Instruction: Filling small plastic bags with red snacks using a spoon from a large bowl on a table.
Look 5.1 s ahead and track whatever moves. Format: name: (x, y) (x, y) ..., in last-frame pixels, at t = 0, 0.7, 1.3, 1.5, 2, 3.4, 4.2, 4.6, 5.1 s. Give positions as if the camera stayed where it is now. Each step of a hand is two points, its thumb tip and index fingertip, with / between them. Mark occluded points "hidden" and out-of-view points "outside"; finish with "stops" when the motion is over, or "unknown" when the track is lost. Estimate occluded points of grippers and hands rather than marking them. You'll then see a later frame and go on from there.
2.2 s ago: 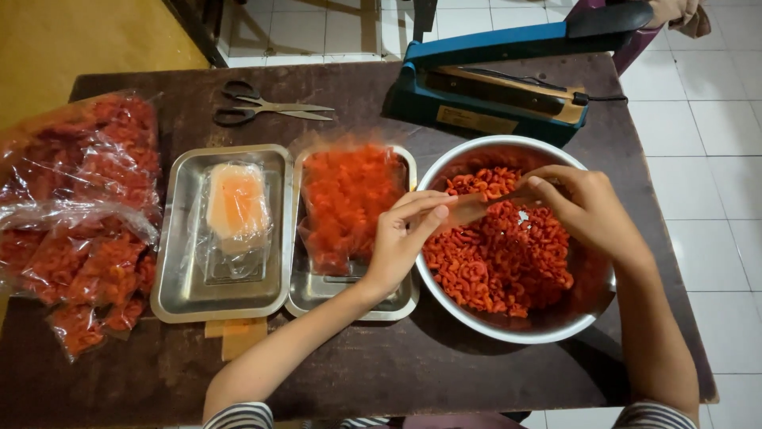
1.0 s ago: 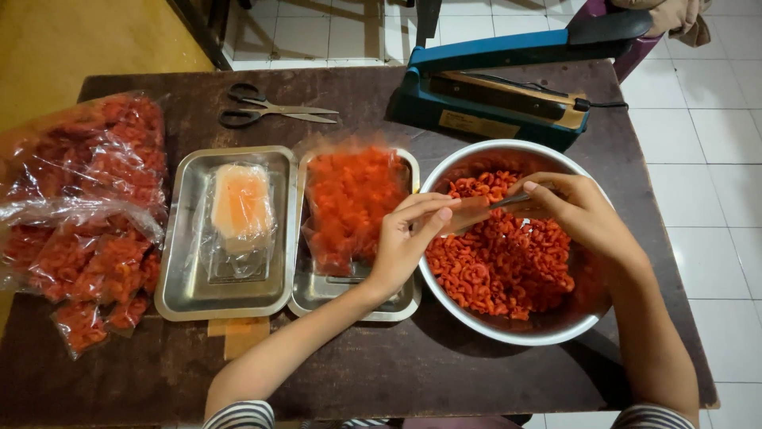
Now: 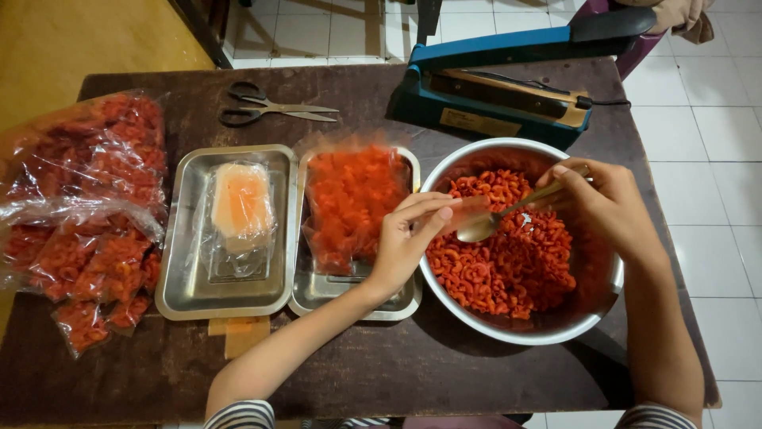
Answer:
metal spoon: (524, 203) (516, 207) (508, 210) (508, 212) (556, 205) (546, 227) (555, 228) (573, 215) (558, 222)
small clear plastic bag: (463, 213) (464, 214) (464, 216) (465, 217) (464, 216) (467, 234) (459, 240) (461, 216) (459, 222)
left hand: (449, 214)/(457, 201) (450, 215)/(458, 202) (449, 216)/(459, 204) (451, 217)/(460, 204) (449, 218)/(457, 202) (474, 250)/(486, 218) (454, 226)/(485, 213) (459, 234)/(432, 179) (467, 243)/(464, 205)
right hand: (555, 168)/(539, 188) (537, 179)/(524, 195) (521, 192)/(507, 206) (520, 191)/(507, 206) (595, 166)/(576, 183) (613, 237)/(584, 236) (621, 236)/(596, 235) (649, 206)/(618, 209) (630, 209)/(602, 213)

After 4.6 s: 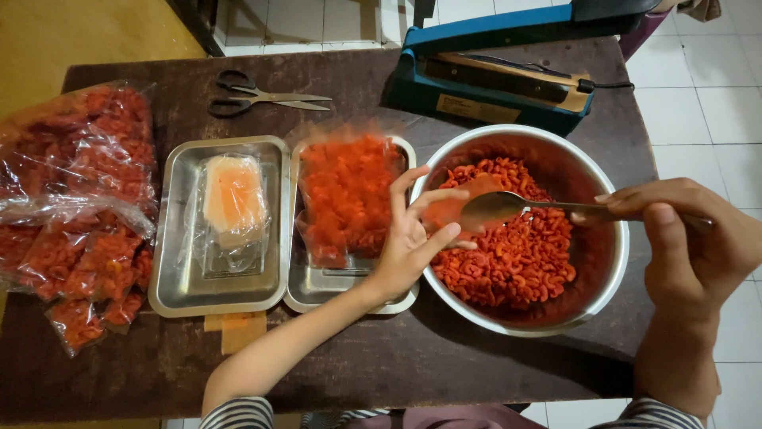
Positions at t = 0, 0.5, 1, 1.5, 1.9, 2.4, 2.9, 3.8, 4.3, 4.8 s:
metal spoon: (574, 207) (559, 214) (609, 173) (530, 191) (532, 201) (518, 192) (517, 214) (509, 218) (518, 215) (532, 213)
left hand: (455, 228)/(427, 171) (464, 237)/(461, 197) (450, 221)/(449, 189) (448, 220)/(449, 187) (446, 224)/(447, 191) (443, 217)/(444, 184) stops
right hand: (654, 197)/(621, 200) (634, 201)/(605, 205) (721, 152)/(683, 156) (566, 162)/(549, 175) (570, 172)/(552, 183) (543, 161)/(524, 176) (550, 185)/(532, 199) (534, 192)/(517, 204) (548, 186)/(532, 200) (576, 180)/(557, 197)

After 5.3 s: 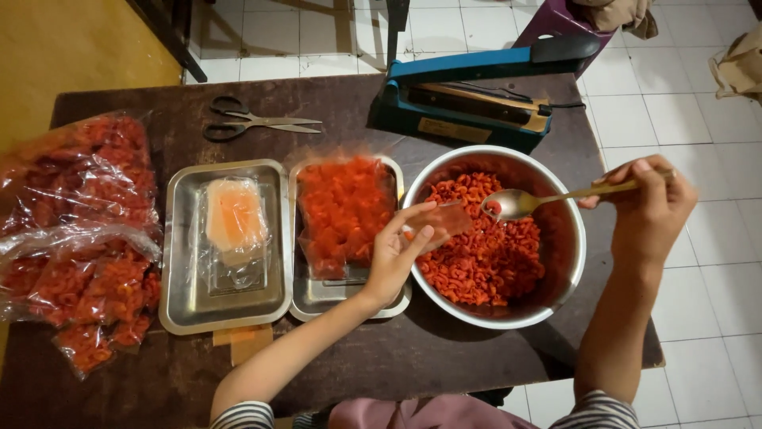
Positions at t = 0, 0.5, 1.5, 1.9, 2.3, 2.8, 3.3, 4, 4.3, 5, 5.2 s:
metal spoon: (567, 194) (559, 192) (554, 193) (556, 202) (517, 214) (514, 215) (532, 198) (496, 217) (515, 212) (583, 190) (575, 188)
left hand: (432, 231)/(435, 206) (433, 231)/(436, 206) (434, 234)/(435, 205) (434, 234)/(436, 206) (452, 252)/(440, 198) (446, 245)/(429, 191) (438, 239)/(417, 187) (438, 239)/(422, 188) (437, 238)/(422, 188) (443, 244)/(432, 196) (446, 246)/(435, 197)
right hand: (633, 165)/(615, 181) (622, 158)/(603, 178) (615, 159)/(597, 175) (614, 167)/(595, 187) (564, 206)/(541, 212) (558, 213)/(535, 217) (562, 170)/(547, 183) (512, 179)/(503, 196) (536, 168)/(528, 185) (652, 154)/(628, 174) (640, 154)/(618, 173)

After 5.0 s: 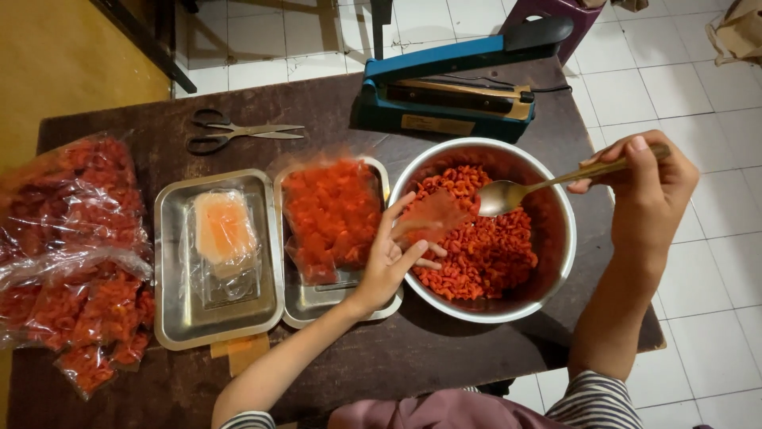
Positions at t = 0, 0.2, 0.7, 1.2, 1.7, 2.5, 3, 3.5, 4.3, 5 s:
metal spoon: (562, 179) (554, 177) (502, 194) (510, 205) (501, 218) (495, 227) (490, 235) (500, 242) (480, 234) (506, 219)
small clear plastic bag: (431, 218) (434, 219) (435, 224) (429, 221) (430, 225) (431, 232) (430, 232) (434, 242) (431, 235) (432, 230)
left hand: (426, 243)/(412, 195) (429, 245)/(416, 196) (431, 250)/(421, 198) (428, 247)/(402, 192) (425, 246)/(397, 192) (432, 253)/(417, 199) (432, 253)/(422, 203) (436, 258)/(440, 222) (432, 253)/(434, 216) (433, 251)/(426, 210)
right hand: (628, 138)/(606, 160) (616, 138)/(596, 159) (551, 168)/(532, 178) (564, 199)/(542, 199) (550, 215)/(528, 215) (553, 244)/(528, 231) (537, 248)/(518, 238) (552, 251)/(529, 244) (529, 242)/(509, 234) (561, 233)/(540, 224)

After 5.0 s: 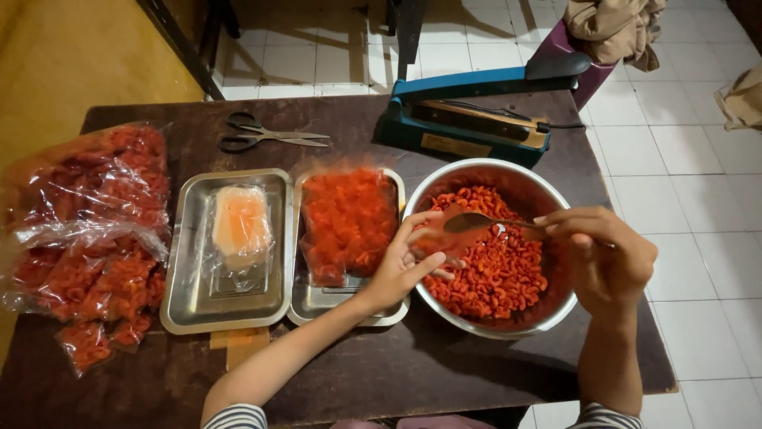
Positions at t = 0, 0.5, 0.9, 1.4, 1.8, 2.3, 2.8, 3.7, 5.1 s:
metal spoon: (522, 223) (506, 228) (511, 230) (518, 218) (487, 229) (484, 227) (502, 225) (541, 205) (481, 227)
left hand: (445, 257)/(441, 217) (449, 261)/(442, 212) (448, 262)/(445, 217) (441, 251)/(437, 213) (440, 251)/(437, 210) (438, 252)/(435, 210) (437, 251)/(426, 204) (442, 257)/(439, 218) (435, 246)/(445, 229)
right hand: (576, 236)/(554, 231) (551, 232)/(531, 229) (562, 237)/(540, 230) (538, 199)/(527, 208) (490, 206)/(488, 215) (495, 196)/(490, 211) (521, 187)/(513, 200) (608, 175)/(585, 193) (490, 206)/(485, 217)

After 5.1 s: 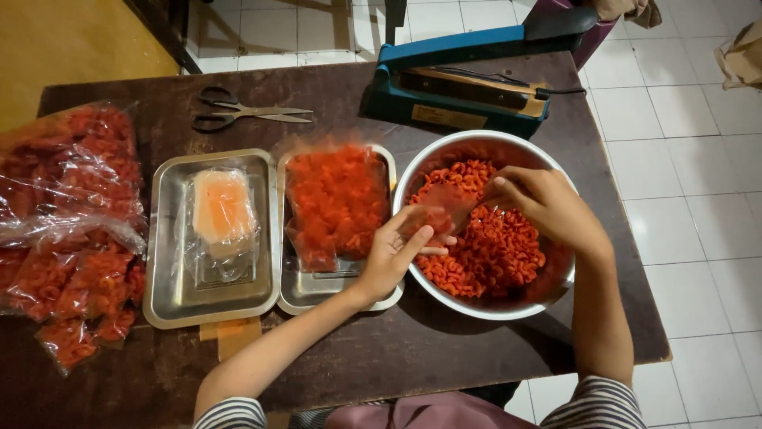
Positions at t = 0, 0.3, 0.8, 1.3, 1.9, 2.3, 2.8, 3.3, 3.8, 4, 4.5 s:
metal spoon: (479, 204) (480, 201) (479, 203) (518, 196) (583, 181) (532, 195) (513, 220) (509, 232) (562, 220) (578, 210) (579, 193)
small clear plastic bag: (438, 213) (438, 212) (438, 214) (431, 211) (438, 212) (445, 225) (446, 233) (445, 245) (446, 241) (445, 235) (445, 234)
left hand: (430, 226)/(440, 207) (430, 226)/(439, 207) (431, 228)/(442, 206) (431, 233)/(430, 200) (436, 238)/(434, 201) (448, 256)/(446, 207) (449, 256)/(452, 215) (452, 264)/(462, 225) (449, 259)/(458, 237) (447, 252)/(457, 229) (448, 255)/(454, 230)
right hand: (488, 181)/(482, 193) (495, 171)/(484, 187) (497, 169)/(485, 186) (550, 153)/(536, 171) (664, 144)/(637, 162) (589, 179)/(563, 183) (578, 215)/(551, 210) (581, 238)/(552, 228) (681, 238)/(638, 223) (712, 231)/(657, 209) (695, 199)/(657, 189)

